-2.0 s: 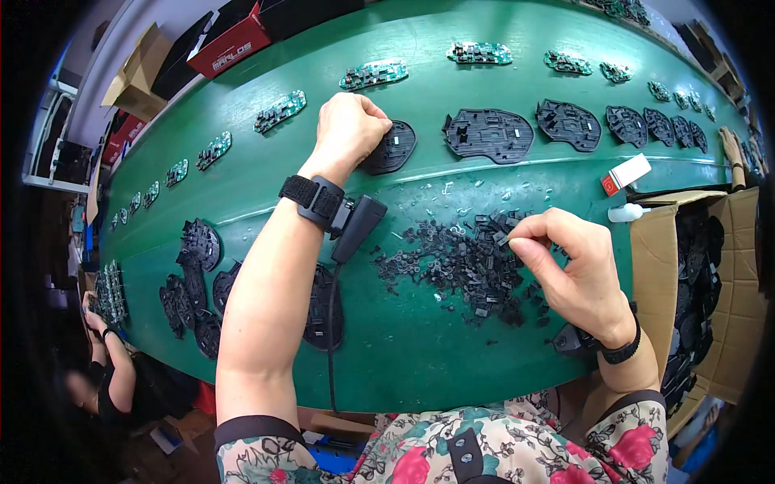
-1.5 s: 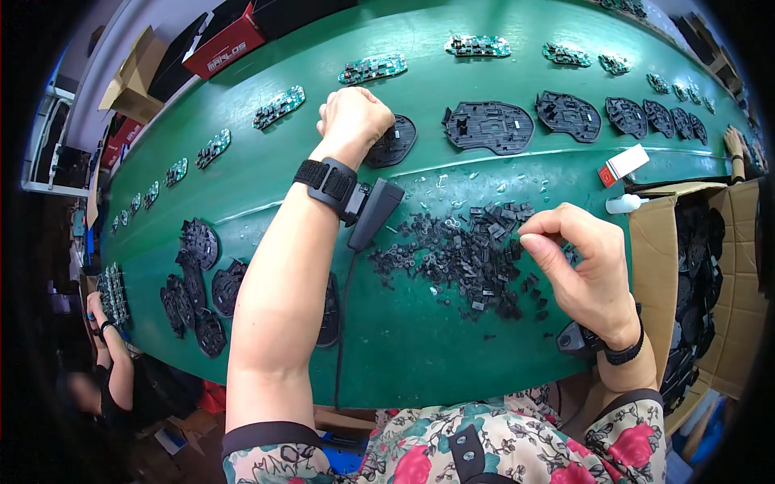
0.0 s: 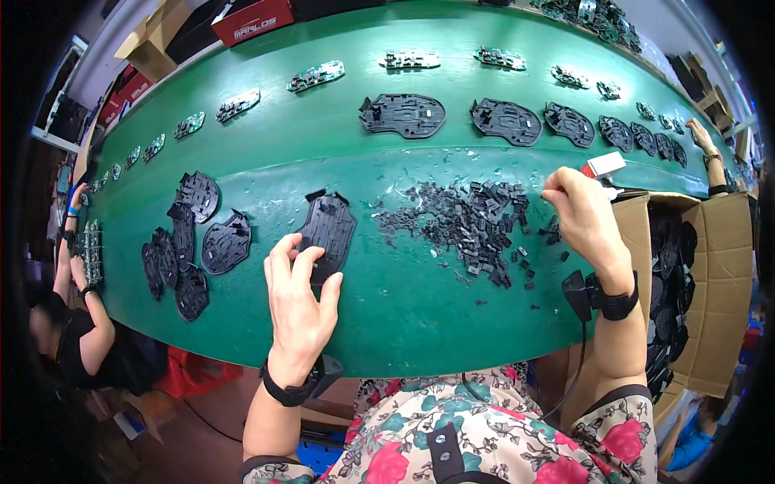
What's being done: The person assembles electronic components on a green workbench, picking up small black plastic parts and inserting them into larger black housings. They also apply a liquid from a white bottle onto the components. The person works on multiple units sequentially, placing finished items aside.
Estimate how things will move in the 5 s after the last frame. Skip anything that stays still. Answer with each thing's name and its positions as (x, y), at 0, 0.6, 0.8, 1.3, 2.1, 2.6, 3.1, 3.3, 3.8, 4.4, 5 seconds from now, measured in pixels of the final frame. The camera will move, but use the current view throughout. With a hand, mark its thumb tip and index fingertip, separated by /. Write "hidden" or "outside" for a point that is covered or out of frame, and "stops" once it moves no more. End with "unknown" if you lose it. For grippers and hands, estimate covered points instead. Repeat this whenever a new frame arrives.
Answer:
black plastic mouse housing: (327, 236) (328, 225) (336, 222) (315, 144) (332, 135) stops
left hand: (335, 281)/(319, 252) (322, 201)/(322, 178) (320, 200)/(316, 181) (285, 131)/(272, 133) (377, 200)/(365, 193) (382, 198)/(380, 191) (380, 198)/(377, 191) (373, 171)/(371, 167) (350, 122)/(348, 119) stops
right hand: (550, 194)/(555, 193) (418, 99)/(426, 97) (416, 97)/(421, 96) (419, 104)/(428, 93) (471, 147)/(473, 144) (422, 193)/(430, 196) (393, 188)/(399, 199) (391, 166)/(397, 167) (433, 178)/(439, 174) (436, 190)/(442, 184) (450, 204)/(455, 195)

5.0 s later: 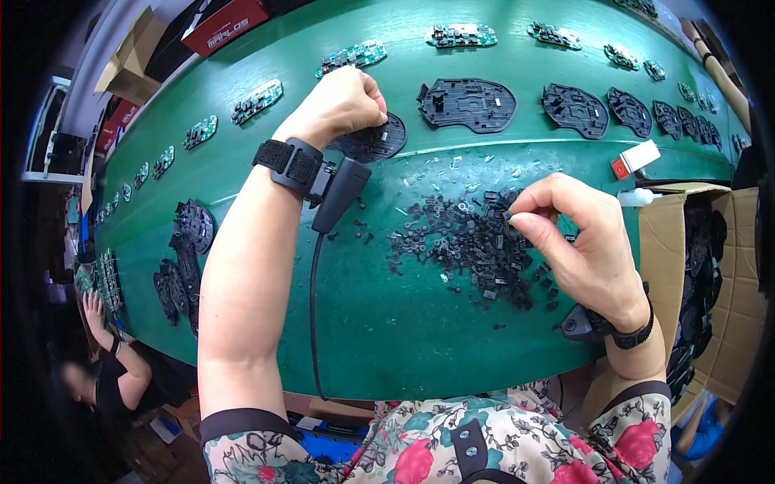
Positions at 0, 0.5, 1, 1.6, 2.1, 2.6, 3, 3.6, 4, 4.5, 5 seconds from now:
left hand: (377, 119)/(374, 116) (379, 116)/(376, 112) (349, 119)/(347, 111) (352, 126)/(351, 109) (361, 122)/(358, 110) (374, 114)/(368, 94) (379, 82)/(379, 82) (382, 115)/(379, 112) (388, 116)/(376, 116) (391, 113)/(386, 106) (337, 131)/(333, 131)
right hand: (519, 220)/(524, 209) (519, 221)/(525, 211) (484, 187)/(487, 180) (381, 121)/(375, 114) (389, 99)/(388, 92) (394, 100)/(400, 102) (375, 70)/(371, 74) (476, 140)/(471, 139) (564, 206)/(558, 200) (586, 224)/(583, 215) (591, 239)/(594, 233)

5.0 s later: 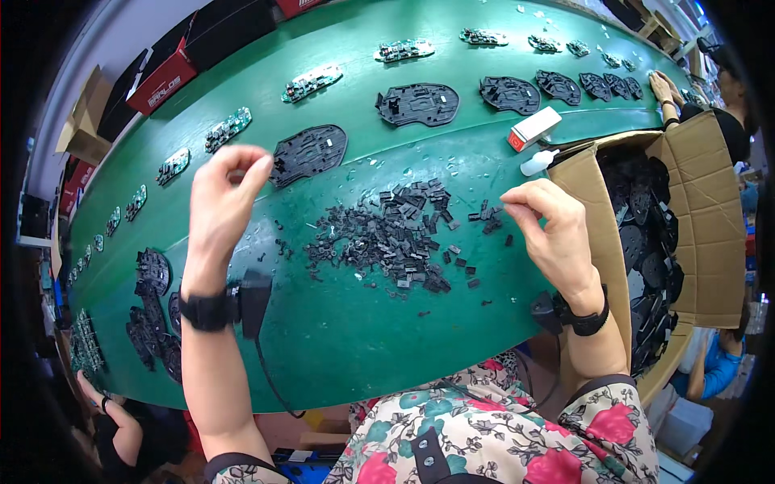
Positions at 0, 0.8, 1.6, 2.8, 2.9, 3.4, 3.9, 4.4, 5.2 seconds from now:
black plastic mouse housing: (181, 308) (180, 310) (190, 288) (242, 178) (247, 174) stops
left hand: (267, 160)/(265, 161) (180, 307)/(174, 302) (187, 263)/(175, 246) (231, 187)/(220, 189) (235, 195)/(226, 194) (274, 224)/(263, 225) (282, 235)/(283, 233) (261, 215)/(260, 211) (276, 148)/(269, 146)
right hand: (511, 208)/(510, 201) (481, 210)/(467, 197) (329, 130)/(333, 123) (345, 121)/(350, 116) (345, 121)/(351, 115) (330, 132)/(337, 126) (280, 231)/(288, 226) (267, 208)/(280, 206) (290, 166)/(300, 166)

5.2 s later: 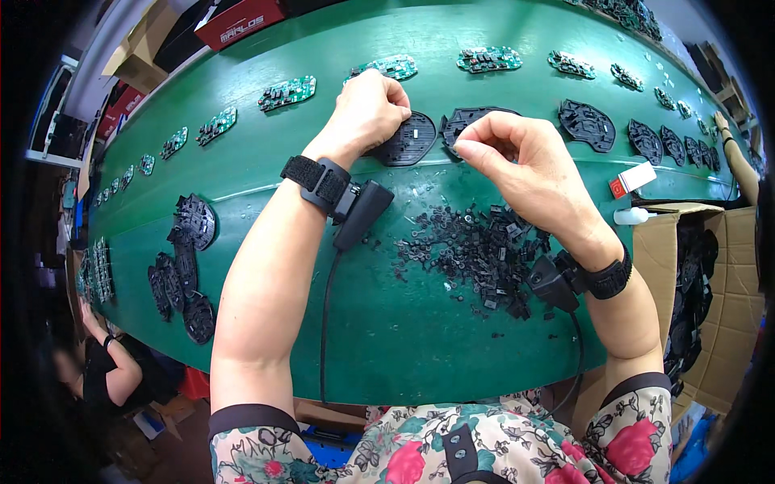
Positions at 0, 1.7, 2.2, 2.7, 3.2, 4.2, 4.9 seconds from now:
black plastic mouse housing: (195, 220) (195, 220) (195, 220) (208, 207) (248, 208) (307, 211) (337, 127)
left hand: (407, 116)/(397, 112) (383, 97)/(374, 96) (231, 256)/(230, 259) (192, 200)/(179, 188) (236, 189)/(224, 183) (287, 234)/(276, 200) (311, 136)/(309, 117)
right hand: (462, 146)/(462, 149) (596, 210)/(598, 204) (567, 227)/(573, 221) (571, 219)/(565, 215) (580, 209)/(567, 206) (448, 102)/(433, 89) (359, 198)/(361, 193)

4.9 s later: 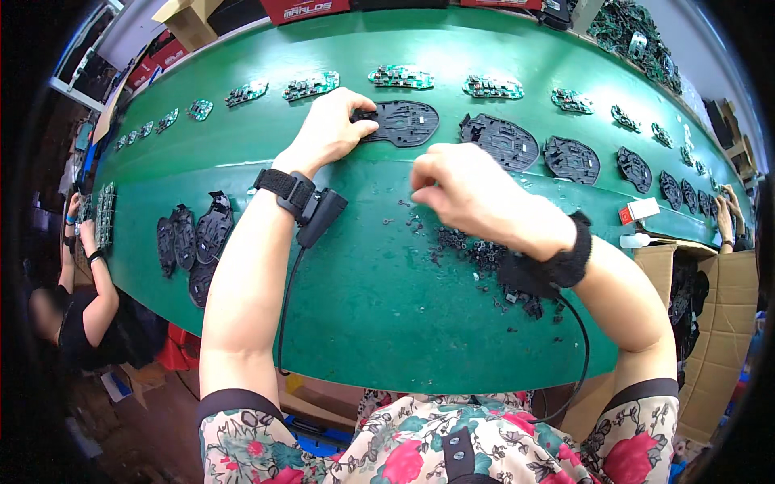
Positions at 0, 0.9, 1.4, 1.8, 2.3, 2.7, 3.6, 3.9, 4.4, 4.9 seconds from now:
black plastic mouse housing: (397, 123) (422, 127) stops
black plastic mouse housing: (214, 229) (214, 229) (214, 229) (214, 229) (214, 229) (214, 229) (214, 229) (214, 229) (211, 210) (243, 203)
left hand: (372, 126)/(371, 107) (420, 147)/(420, 127) (434, 127)/(432, 119) (409, 115)/(401, 109) (407, 113)/(399, 110) (406, 113)/(397, 102) (363, 84)/(359, 82) (211, 157)/(215, 156) (219, 192)/(211, 165) (247, 168)/(233, 165)
right hand: (422, 195)/(424, 191) (449, 143)/(444, 130) (451, 121)/(449, 113) (482, 127)/(483, 122) (495, 147)/(496, 142) (515, 153)/(517, 147) (582, 269)/(582, 255) (586, 260)/(584, 257) (606, 262)/(604, 253) (548, 208)/(544, 207)

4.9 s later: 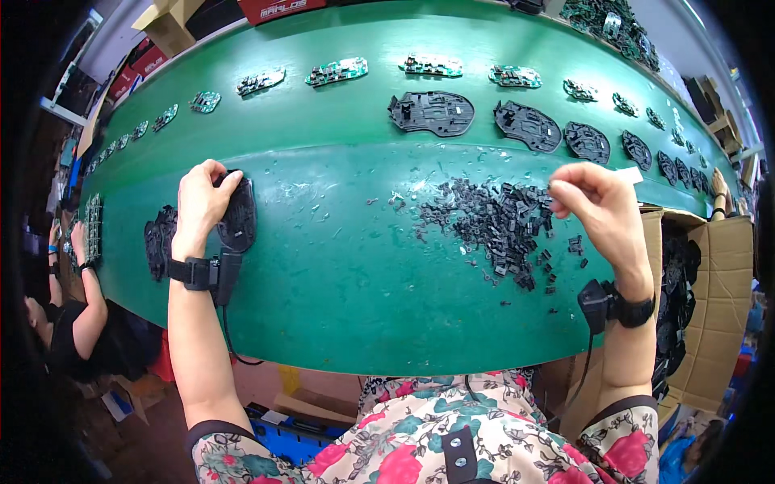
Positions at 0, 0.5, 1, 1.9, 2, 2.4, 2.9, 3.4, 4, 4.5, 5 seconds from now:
black plastic mouse housing: (236, 212) (299, 139) (349, 109) (373, 113) stops
left hand: (237, 174)/(221, 174) (282, 118)/(257, 130) (333, 97)/(296, 110) (363, 200)/(353, 190) (363, 199)/(355, 191) (367, 200)/(360, 195) (397, 193)/(389, 189) (373, 97)/(367, 96) (380, 99)/(373, 98) (378, 97)/(370, 97) (373, 98)/(370, 93)
right hand: (556, 184)/(552, 184) (468, 95)/(465, 93) (442, 101)/(444, 97) (454, 97)/(460, 94) (452, 93)/(459, 91) (416, 162)/(416, 155) (409, 184)/(414, 193) (474, 167)/(474, 166) (495, 202)/(498, 201) (512, 224)/(513, 221) (533, 226)/(534, 226)

